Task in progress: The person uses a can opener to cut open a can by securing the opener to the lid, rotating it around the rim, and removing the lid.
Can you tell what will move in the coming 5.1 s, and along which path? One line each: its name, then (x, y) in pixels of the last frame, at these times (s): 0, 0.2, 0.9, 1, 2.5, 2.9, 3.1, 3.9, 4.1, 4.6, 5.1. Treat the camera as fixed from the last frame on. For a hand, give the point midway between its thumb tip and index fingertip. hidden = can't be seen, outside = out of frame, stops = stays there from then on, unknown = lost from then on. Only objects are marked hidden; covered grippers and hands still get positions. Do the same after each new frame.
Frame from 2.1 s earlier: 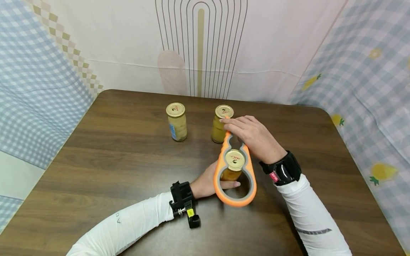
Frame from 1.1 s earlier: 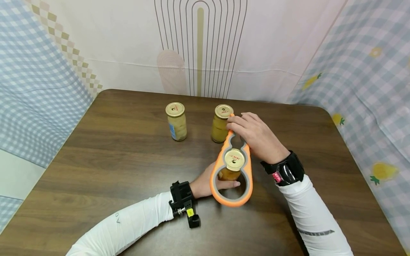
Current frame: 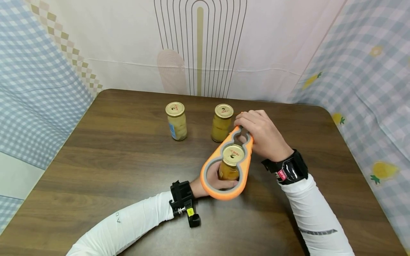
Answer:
orange and gray jar opener: (229, 163) (231, 161) (229, 150) (229, 148) (230, 121) (232, 122) (235, 123) (249, 127) (250, 129) (254, 135) (255, 141)
gold jar lid with white underside: (233, 154) (234, 152) (231, 146) (231, 143) (239, 126) (241, 125) (244, 125) (257, 129) (258, 131) (261, 136) (261, 143)
right hand: (238, 129) (238, 130) (242, 127) (244, 128) (253, 130) (257, 131) (258, 130) (269, 137) (271, 138) (273, 146) (270, 148)

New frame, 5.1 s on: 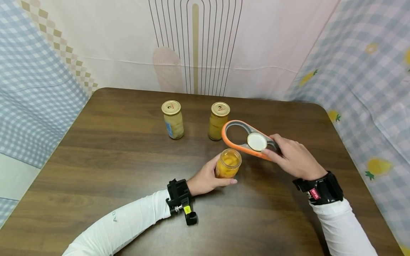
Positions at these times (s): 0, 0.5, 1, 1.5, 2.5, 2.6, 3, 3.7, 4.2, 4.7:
orange and gray jar opener: (251, 140) (255, 150) (256, 156) (257, 160) (256, 164) stops
gold jar lid with white underside: (257, 142) (258, 150) (260, 157) (259, 160) (257, 163) (257, 163) (256, 166) (256, 166) (258, 166) (257, 169)
right hand: (266, 147) (274, 153) (273, 161) (273, 165) (272, 168) (272, 168) (271, 169) (272, 169) stops

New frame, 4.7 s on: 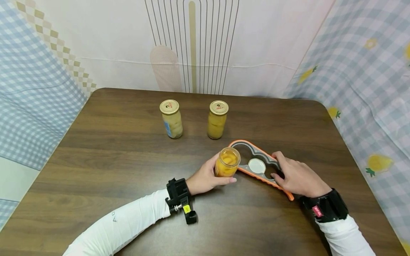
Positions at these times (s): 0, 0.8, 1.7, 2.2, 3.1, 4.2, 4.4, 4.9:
orange and gray jar opener: (256, 162) (260, 148) (263, 130) (264, 134) (258, 151) (252, 160) stops
glass jar of orange fruit: (227, 163) (227, 163) (228, 163) (228, 163) (229, 161) (238, 146) (239, 143) (242, 138)
left hand: (236, 165) (236, 166) (236, 166) (236, 166) (239, 164) (246, 151) (247, 150) (248, 146)
right hand: (274, 166) (274, 155) (280, 146) (281, 134) (276, 137) (270, 140) stops

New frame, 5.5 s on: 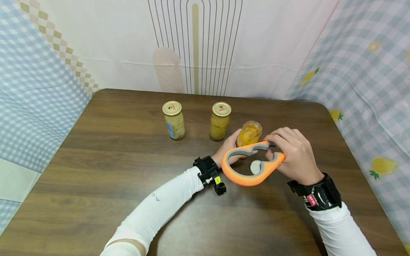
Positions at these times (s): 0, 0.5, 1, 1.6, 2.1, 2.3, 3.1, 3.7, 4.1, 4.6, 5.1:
glass jar of orange fruit: (249, 135) (253, 131) (258, 127) stops
left hand: (254, 143) (257, 137) (262, 132) (262, 128) (252, 133) (246, 138) (219, 128) (222, 120) (226, 119) (228, 122) (228, 125)
right hand: (270, 143) (269, 143) (269, 144) (270, 144) (271, 144) (272, 144) (271, 146) (267, 147) (265, 149) stops

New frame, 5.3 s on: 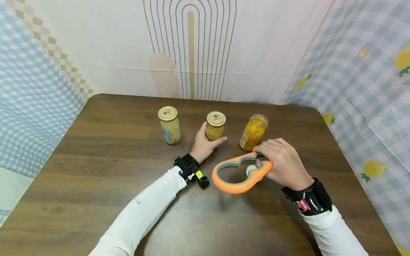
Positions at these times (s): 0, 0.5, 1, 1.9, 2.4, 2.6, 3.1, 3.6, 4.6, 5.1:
orange and gray jar opener: (242, 172) (242, 172) (241, 173) (240, 174) (240, 175) (240, 174) (238, 175) (223, 170) (206, 162) (204, 162)
gold-lidded jar of yellow-green fruit: (215, 128) (213, 132) (212, 137) (209, 148) (208, 153) (208, 155) (209, 161) (211, 166) stops
left hand: (223, 130) (222, 134) (221, 139) (219, 149) (217, 155) (217, 158) (220, 163) (224, 168) stops
right hand: (258, 155) (258, 155) (257, 155) (256, 156) (257, 156) (256, 156) (254, 155) (243, 148) (229, 144) (229, 146)

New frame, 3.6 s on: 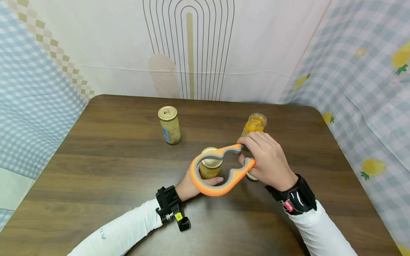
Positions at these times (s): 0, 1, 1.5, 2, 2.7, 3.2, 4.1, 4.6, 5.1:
orange and gray jar opener: (222, 169) (205, 161) (203, 160) (203, 160) (206, 155) stops
right hand: (242, 147) (228, 143) (228, 144) (230, 151) (233, 167) (234, 165) (235, 164) (234, 163) (232, 158)

